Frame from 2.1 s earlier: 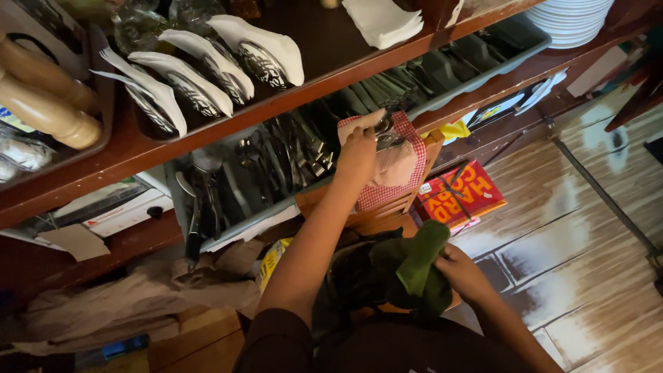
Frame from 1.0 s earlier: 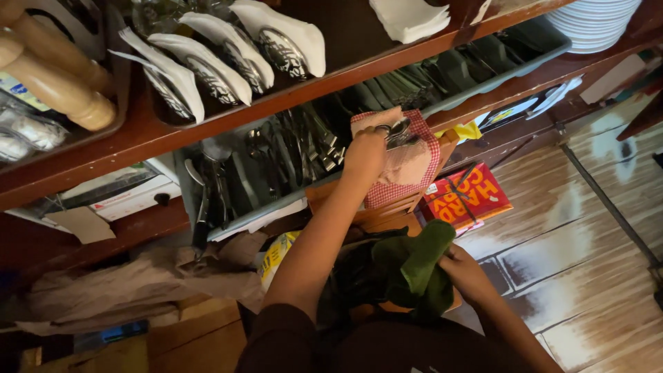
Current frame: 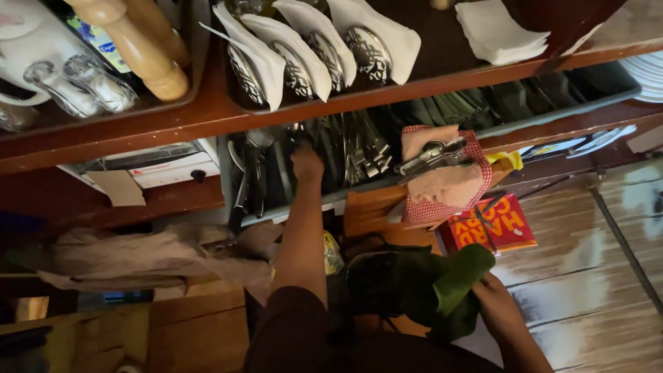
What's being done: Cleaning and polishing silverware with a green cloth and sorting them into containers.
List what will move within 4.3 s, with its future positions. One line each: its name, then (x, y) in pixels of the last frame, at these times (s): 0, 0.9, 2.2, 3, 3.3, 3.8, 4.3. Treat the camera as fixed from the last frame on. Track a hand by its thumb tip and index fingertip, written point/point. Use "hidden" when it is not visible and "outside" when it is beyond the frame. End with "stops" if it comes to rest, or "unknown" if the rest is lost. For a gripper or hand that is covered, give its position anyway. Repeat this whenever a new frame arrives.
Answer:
green cloth: (448, 290) (436, 282) (385, 231) (395, 228) (430, 220) (351, 223) (356, 237)
large fork and spoon pair: hidden (302, 151) (303, 239) (345, 253) (344, 256) (347, 268) (352, 254)
left hand: (314, 155)/(307, 146) (301, 133)/(302, 135) (295, 245)/(324, 229) (346, 274)/(348, 282) (341, 274)/(344, 281) (348, 277)/(348, 278) (348, 263)/(352, 280)
right hand: (469, 280)/(460, 272) (459, 271)/(450, 264) (390, 238)/(387, 225) (400, 221)/(400, 214) (445, 223)/(445, 197) (349, 226)/(360, 221) (386, 208)/(397, 192)

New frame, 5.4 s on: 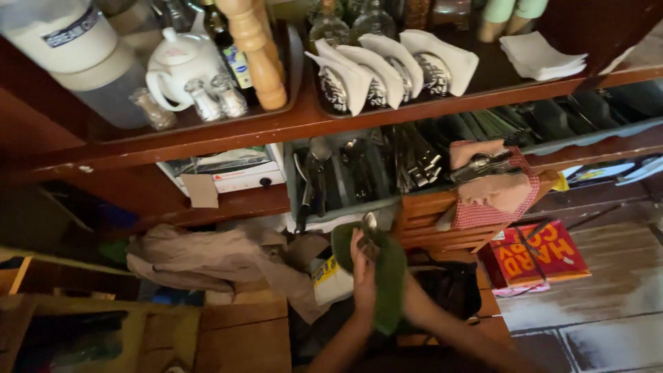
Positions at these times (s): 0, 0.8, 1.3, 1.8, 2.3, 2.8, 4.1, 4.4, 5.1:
green cloth: (381, 269) (455, 278) (509, 270) (456, 271) (467, 291) (500, 316) (509, 324) (507, 324) (499, 317)
large fork and spoon pair: (369, 238) (419, 209) (430, 209) (438, 222) (425, 208) (436, 206) (490, 172) (493, 171) (481, 179)
left hand: (370, 254)/(365, 234) (425, 203)/(434, 216) (438, 204)/(447, 211) (454, 224)/(464, 235) (428, 194)/(438, 205) (452, 203)/(450, 209) (500, 181)/(496, 176) (502, 176)/(497, 174) (476, 162)/(468, 163)
right hand: (389, 284)/(386, 264) (458, 284)/(466, 262) (515, 259)/(507, 243) (454, 262)/(449, 249) (463, 285)/(458, 266) (509, 306)/(500, 301) (516, 312)/(506, 303) (515, 314)/(505, 306) (508, 310)/(499, 304)

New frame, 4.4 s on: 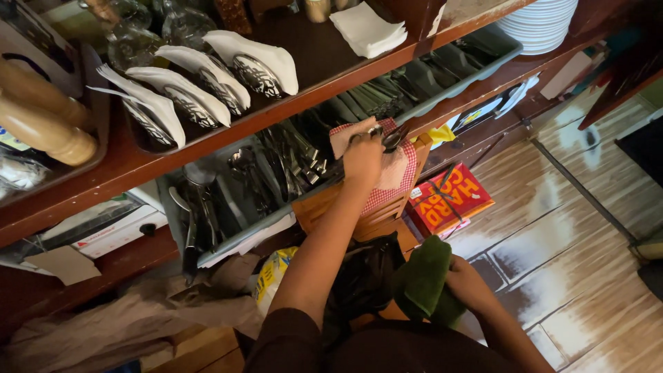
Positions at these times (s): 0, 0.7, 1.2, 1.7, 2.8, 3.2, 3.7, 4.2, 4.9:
green cloth: (427, 280) (421, 274) (395, 279) (400, 281) (396, 283) (396, 280) (406, 281) (391, 283) (381, 288)
large fork and spoon pair: (373, 143) (357, 156) stops
bunch of silver cutlery: (249, 174) (249, 174) (249, 174) (239, 171) (237, 170) (241, 170) (246, 173) (232, 193) (234, 206)
left hand: (382, 146)/(377, 145) (351, 142)/(345, 145) (260, 174)/(253, 179) (260, 183)/(259, 185) (263, 180)/(257, 183) (269, 177)/(267, 181) (266, 173)/(259, 179) (247, 176)/(246, 182) (254, 191)/(255, 197)
right hand: (430, 268)/(422, 264) (425, 265)/(418, 262) (403, 262)/(398, 259) (411, 266)/(408, 262) (407, 268)/(404, 265) (407, 264)/(404, 264) (414, 267)/(411, 265) (400, 266)/(398, 267) (386, 262)/(379, 252)

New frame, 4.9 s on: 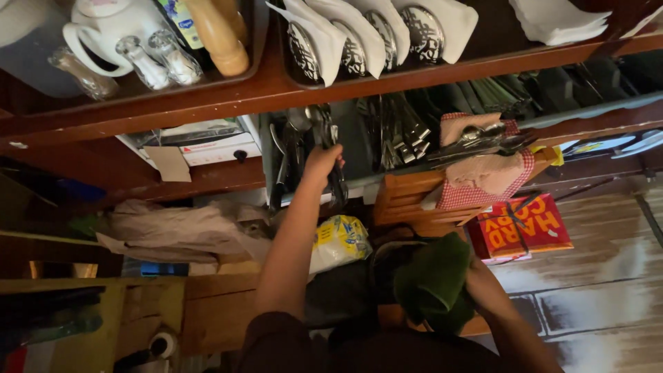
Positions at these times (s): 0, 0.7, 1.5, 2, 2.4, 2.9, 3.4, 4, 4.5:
green cloth: (434, 282) (428, 242) (368, 240) (344, 261) (318, 249) (288, 223) (292, 239) (241, 250) (298, 247)
bunch of silver cutlery: (329, 153) (349, 207) (321, 236) (293, 258) (265, 250) (240, 234) (247, 234) (287, 250) (247, 253)
small silver fork: hidden hidden hidden hidden hidden (311, 227) (308, 251) (326, 267) hidden
left hand: (340, 148)/(339, 154) (350, 203)/(361, 206) (339, 240)/(340, 232) (310, 265)/(313, 248) (287, 261)/(289, 246) (273, 236)/(263, 223) (287, 251)/(268, 227) (291, 271)/(269, 250) (285, 263)/(278, 246)
right hand: (449, 260)/(443, 248) (461, 212)/(443, 209) (359, 238)/(354, 229) (345, 147)/(345, 148) (342, 137)/(343, 136) (317, 238)/(313, 229) (306, 280)/(313, 271) (317, 291)/(324, 294) (304, 283)/(296, 277)

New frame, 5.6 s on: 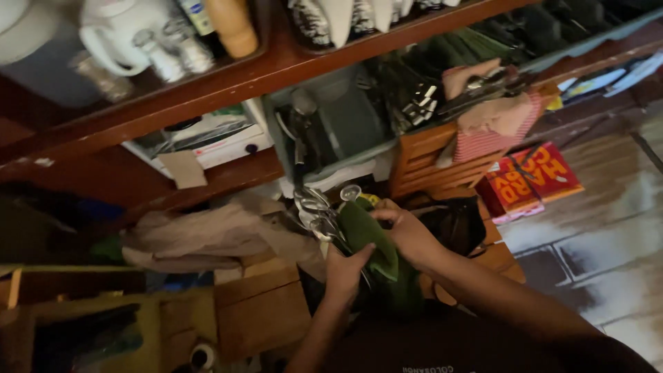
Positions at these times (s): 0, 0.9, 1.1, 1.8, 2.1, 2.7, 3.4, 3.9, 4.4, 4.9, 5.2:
green cloth: (378, 254) (383, 235) (382, 235) (379, 241) (392, 252) (404, 173) (377, 132) (364, 156) (373, 183) (381, 156) (373, 175)
bunch of silver cutlery: (325, 226) (323, 213) (323, 214) (321, 219) (334, 244) (335, 278) (298, 273) (291, 188) (280, 194) stops
small silver fork: (357, 198) (484, 89) (486, 87) hidden hidden hidden hidden hidden hidden hidden hidden
left hand: (370, 244)/(359, 228) (365, 225)/(355, 215) (365, 227)/(356, 218) (363, 234)/(352, 221) (375, 245)/(356, 230) (367, 268)/(365, 259) (324, 263)/(320, 265) (309, 186)/(299, 181) (300, 196)/(287, 191) (296, 188)/(288, 187) (295, 192)/(287, 194)
right hand: (368, 236)/(365, 227) (486, 102)/(488, 95) (490, 99)/(490, 94) (461, 126)/(456, 123) (414, 234)/(389, 189) (383, 140)/(384, 120) (359, 97)/(348, 83) (349, 144)/(346, 139) (362, 169)/(367, 169) (361, 138)/(366, 138) (350, 163)/(355, 158)

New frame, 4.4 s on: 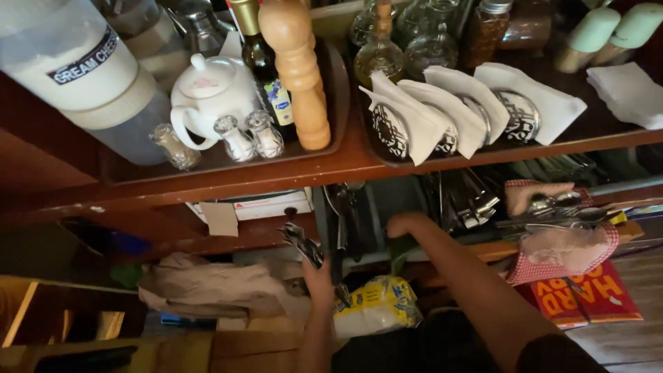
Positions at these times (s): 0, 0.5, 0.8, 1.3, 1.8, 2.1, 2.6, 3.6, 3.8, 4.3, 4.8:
green cloth: (402, 249) (419, 228) (406, 243) (411, 241) (397, 245) (412, 234) (402, 229) (400, 216) (402, 211) (395, 214) (382, 210)
bunch of silver cutlery: (309, 250) (308, 244) (307, 247) (307, 242) (311, 247) (312, 243) (316, 246) stops
left hand: (329, 255)/(316, 247) (326, 246)/(317, 243) (324, 248)/(315, 248) (324, 247)/(313, 243) (327, 250)/(314, 244) (330, 251)/(316, 242) (334, 253)/(321, 241) (339, 250)/(330, 241) (340, 249)/(329, 239) (340, 251)/(328, 243) (338, 252)/(324, 244)
right hand: (394, 232)/(398, 233) (401, 207)/(406, 206) (384, 227)/(389, 222) (390, 226)/(393, 228) (391, 232)/(393, 232) (392, 218)/(393, 223) (394, 209)/(396, 200) (379, 183)/(370, 165) (372, 180)/(363, 161) (381, 186)/(371, 166) (420, 205)/(411, 186)

